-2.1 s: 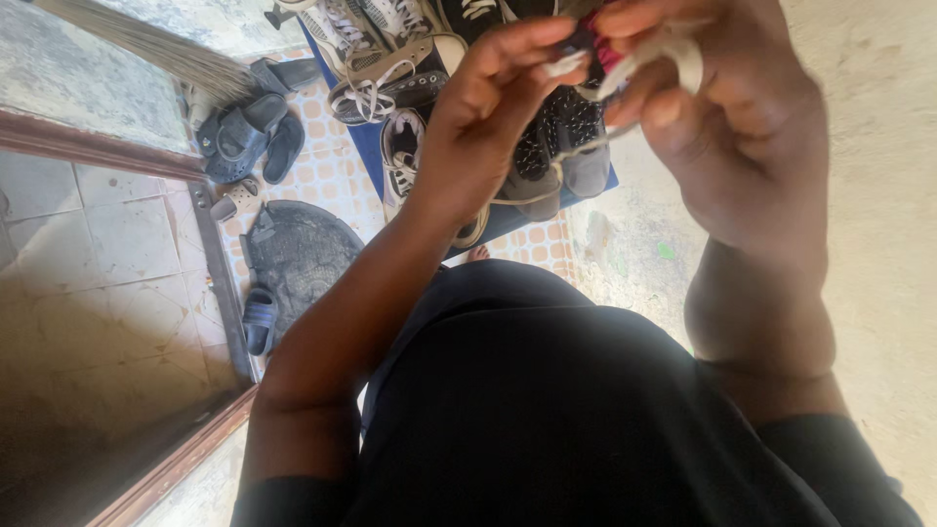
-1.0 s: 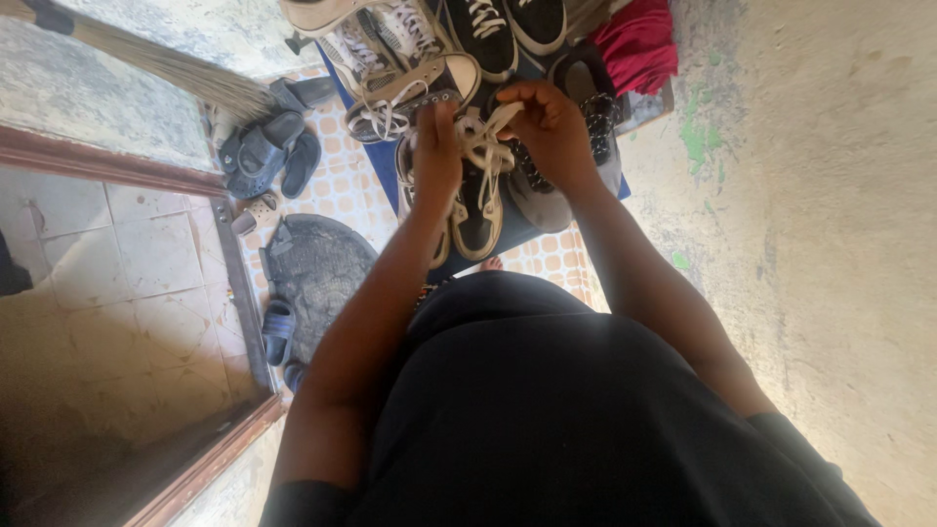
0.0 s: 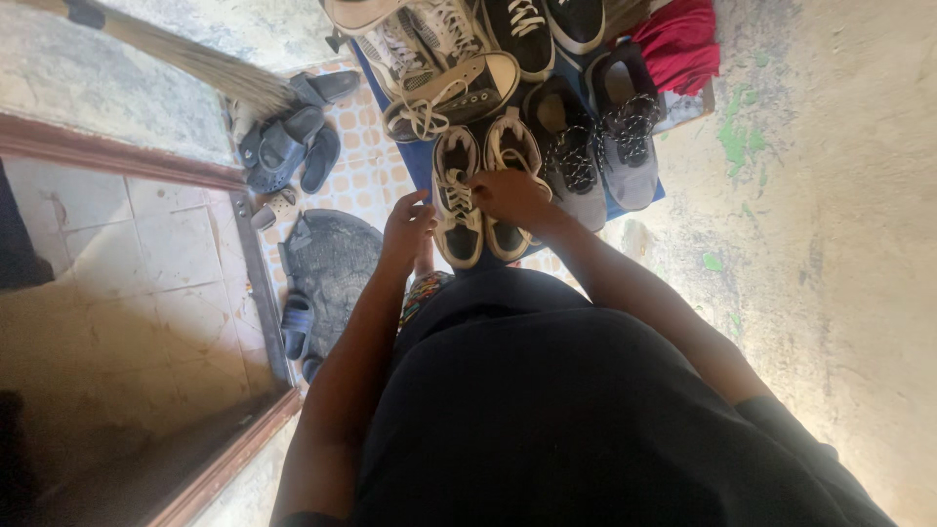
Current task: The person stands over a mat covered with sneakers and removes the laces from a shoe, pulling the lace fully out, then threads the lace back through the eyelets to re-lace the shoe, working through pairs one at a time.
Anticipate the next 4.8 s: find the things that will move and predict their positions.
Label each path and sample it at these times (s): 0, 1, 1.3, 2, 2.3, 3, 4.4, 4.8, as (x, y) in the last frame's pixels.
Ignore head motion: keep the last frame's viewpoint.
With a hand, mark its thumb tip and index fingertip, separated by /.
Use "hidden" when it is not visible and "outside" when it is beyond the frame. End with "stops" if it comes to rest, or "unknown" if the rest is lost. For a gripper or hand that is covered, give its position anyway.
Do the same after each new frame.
black and white sneaker with pale pink lining: (458, 198) (489, 194) (493, 189) (475, 192) (480, 193) (485, 194) (463, 206) (463, 206)
off-white shoelace: (460, 198) (488, 197) (500, 203) (476, 214) (471, 224) (466, 222) (460, 235) (367, 306)
left hand: (430, 208)/(427, 196) (480, 188)/(479, 186) (501, 186)/(489, 182) (413, 209)/(424, 208) (483, 189)/(482, 202) (482, 200)/(484, 191) (406, 285)/(407, 282) (354, 280)/(362, 269)
right hand: (472, 195)/(467, 181) (511, 233)/(514, 227) (505, 240)/(505, 231) (525, 214)/(521, 200) (494, 253)/(485, 243) (489, 185)/(501, 181) (672, 92)/(662, 75) (493, 176)/(488, 145)

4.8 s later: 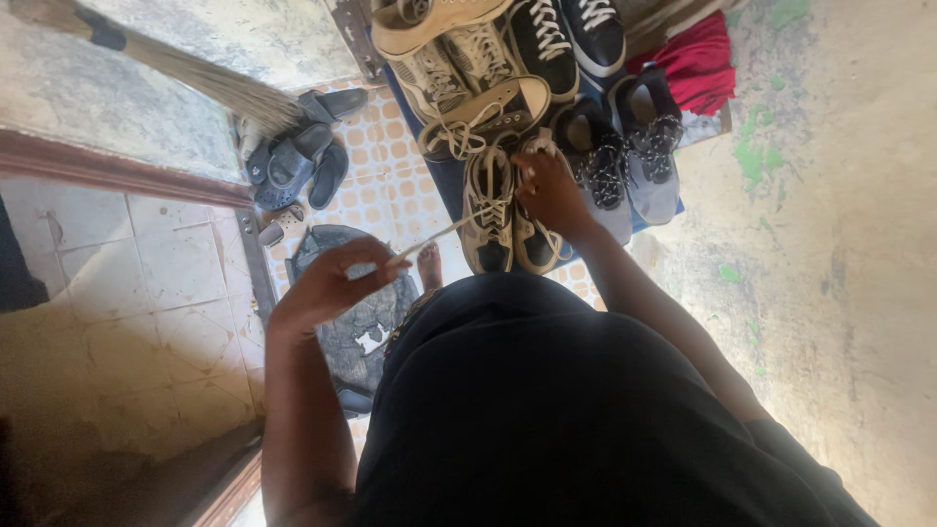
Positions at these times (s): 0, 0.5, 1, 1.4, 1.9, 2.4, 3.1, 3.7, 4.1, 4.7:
off-white shoelace: (471, 218) (493, 208) (529, 201) (582, 179) (522, 193) (501, 213) (501, 219) (514, 210) (502, 213) (517, 181)
left hand: (397, 275)/(404, 266) (448, 228)/(444, 219) (493, 221)/(493, 190) (490, 209)/(490, 201) (485, 201)/(474, 193) (486, 204)/(475, 195) (488, 205)/(479, 189) (502, 189)/(500, 185) (507, 178)/(511, 163) (483, 197)/(481, 191)
right hand: (521, 188)/(516, 160) (510, 215)/(521, 205) (575, 208)/(576, 196) (640, 175)/(650, 158) (538, 185)/(540, 153) (494, 215)/(497, 189) (512, 218)/(507, 217) (518, 216)/(524, 199) (504, 196)/(509, 194) (585, 152)/(570, 155)

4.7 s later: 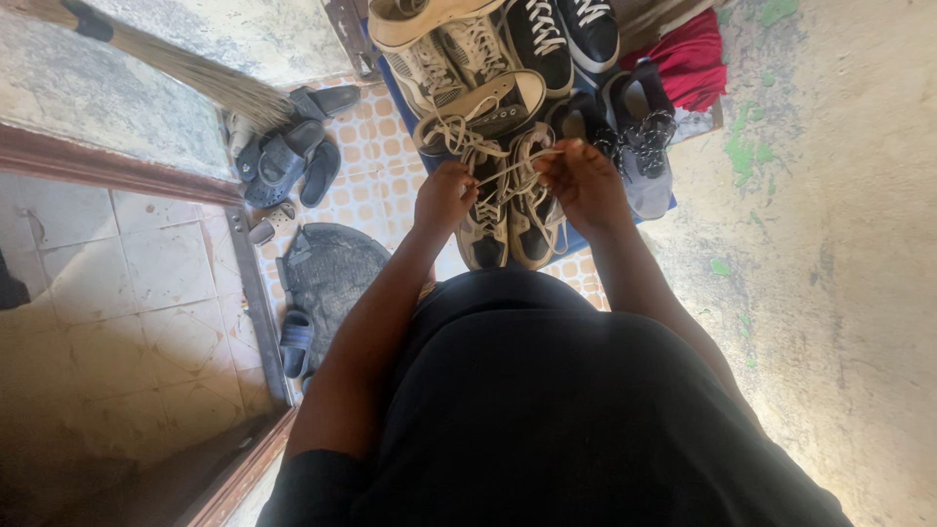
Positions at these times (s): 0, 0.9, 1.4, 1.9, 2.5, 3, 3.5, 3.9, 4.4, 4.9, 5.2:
off-white shoelace: (509, 176) (512, 184) (541, 212) (523, 210) (499, 213) (494, 210) (498, 216) (504, 212) (503, 207) (506, 214) (498, 209)
left hand: (475, 192)/(473, 186) (479, 155)/(484, 145) (488, 198)/(494, 182) (491, 200)/(492, 198) (490, 200)/(487, 197) (473, 211)/(473, 208) (505, 181)/(502, 190) (511, 158)/(512, 182) (516, 198)/(515, 182) (501, 190)/(506, 174) (479, 187)/(483, 170)
right hand: (578, 145)/(562, 149) (597, 161)/(582, 170) (636, 231)/(618, 236) (544, 223)/(550, 198) (505, 200)/(507, 191) (508, 199)/(507, 194) (512, 200)/(510, 195) (512, 210)/(499, 202) (494, 246)/(480, 242) (509, 202)/(511, 187) (511, 197)/(512, 192)

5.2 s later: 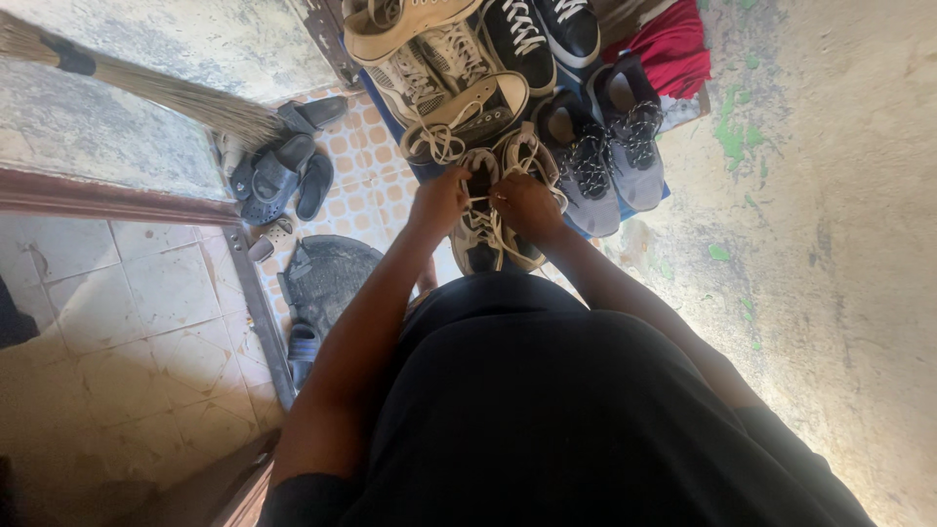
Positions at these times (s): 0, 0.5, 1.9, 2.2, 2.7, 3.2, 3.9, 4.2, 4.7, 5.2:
black and white sneaker with pale pink lining: (476, 215) (477, 214) (474, 211) (463, 215) (462, 213) (465, 215) (460, 211) stops
off-white shoelace: (482, 212) (432, 215) (477, 209) (407, 210) (411, 240) (465, 228) (461, 221) (467, 220) (475, 217) (466, 221)
left hand: (462, 191)/(464, 175) (363, 218)/(354, 200) (498, 202)/(499, 190) (427, 187)/(441, 188) (333, 256)/(339, 253) (447, 218)/(460, 200) (446, 211)/(453, 203) (443, 217)/(453, 200) (455, 200)/(452, 198) (484, 178)/(477, 178)
right hand: (494, 200)/(495, 194) (493, 203)/(490, 200) (456, 239)/(451, 230) (473, 204)/(466, 192) (473, 215)/(470, 202) (469, 216)/(470, 216) (461, 216)/(464, 205) (481, 207)/(483, 211) (513, 218)/(509, 207) (463, 209)/(463, 205)

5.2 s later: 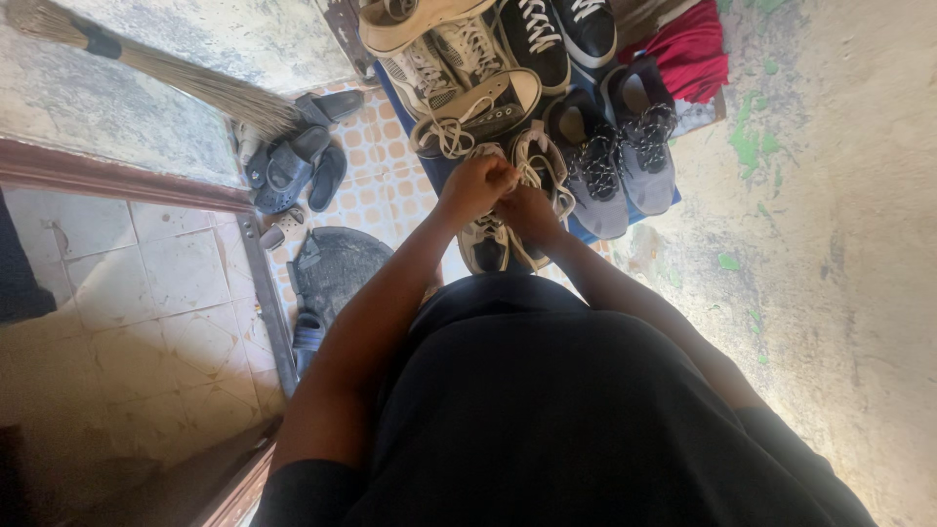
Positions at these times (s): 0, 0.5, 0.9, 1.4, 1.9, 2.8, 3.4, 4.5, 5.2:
black and white sneaker with pale pink lining: (485, 211) (480, 207) (473, 209) (492, 206) (520, 211) (527, 218) (537, 211) (526, 200) (532, 196)
off-white shoelace: (495, 218) (512, 186) (553, 177) (527, 210) (579, 241) (547, 233) (556, 219) (553, 205) (571, 37)
left hand: (515, 174)/(507, 174) (473, 207)/(469, 202) (476, 202)/(476, 196) (493, 203)/(494, 199) (526, 213)/(522, 211) (544, 224)/(544, 216) (552, 209)/(545, 219) (521, 174)/(517, 192) outside
right hand: (491, 205)/(491, 201) (574, 147)/(558, 152) (615, 122)/(600, 122) (545, 201)/(534, 203) (635, 295)/(626, 285) (538, 249)/(547, 236) (538, 242)/(553, 228) (531, 226)/(546, 217) (537, 224)/(553, 214)

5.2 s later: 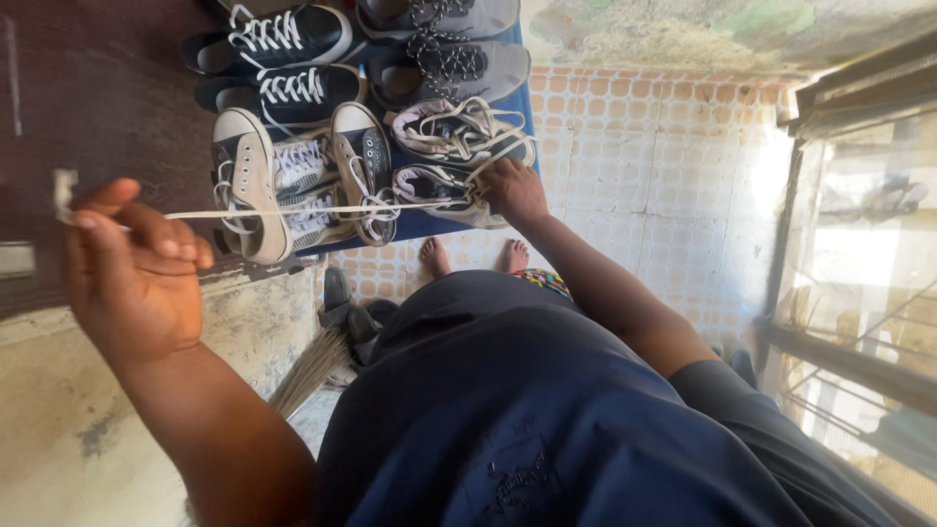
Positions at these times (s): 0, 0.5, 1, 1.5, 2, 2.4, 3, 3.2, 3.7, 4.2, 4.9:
black and white sneaker with pale pink lining: (457, 193) (455, 196) (450, 196) (451, 198) (458, 196) (456, 198) (436, 205) (436, 211) (364, 248) (364, 248) (370, 260)
off-white shoelace: (278, 212) (404, 213) (440, 205) (463, 197) (465, 179) (463, 190) (436, 173) (421, 175) (433, 143) (336, 183) (311, 212)
left hand: (88, 229)/(140, 214) (346, 194)/(351, 201) (436, 210)/(440, 193) (461, 204)/(456, 199) (461, 167)/(464, 171) (458, 201)/(461, 188) (395, 160)/(408, 153) (360, 169)/(375, 158) (451, 208)/(449, 192) (331, 236)/(324, 222) (416, 250)/(416, 251)
right hand: (486, 196)/(481, 178) (489, 206)/(485, 200) (468, 188)/(467, 187) (474, 187)/(468, 184) (455, 206)/(463, 207) (472, 165)/(467, 175) (449, 198)/(447, 187) (448, 197)/(450, 190) (413, 166)/(411, 170) (413, 190)/(411, 180) (399, 236)/(409, 224)

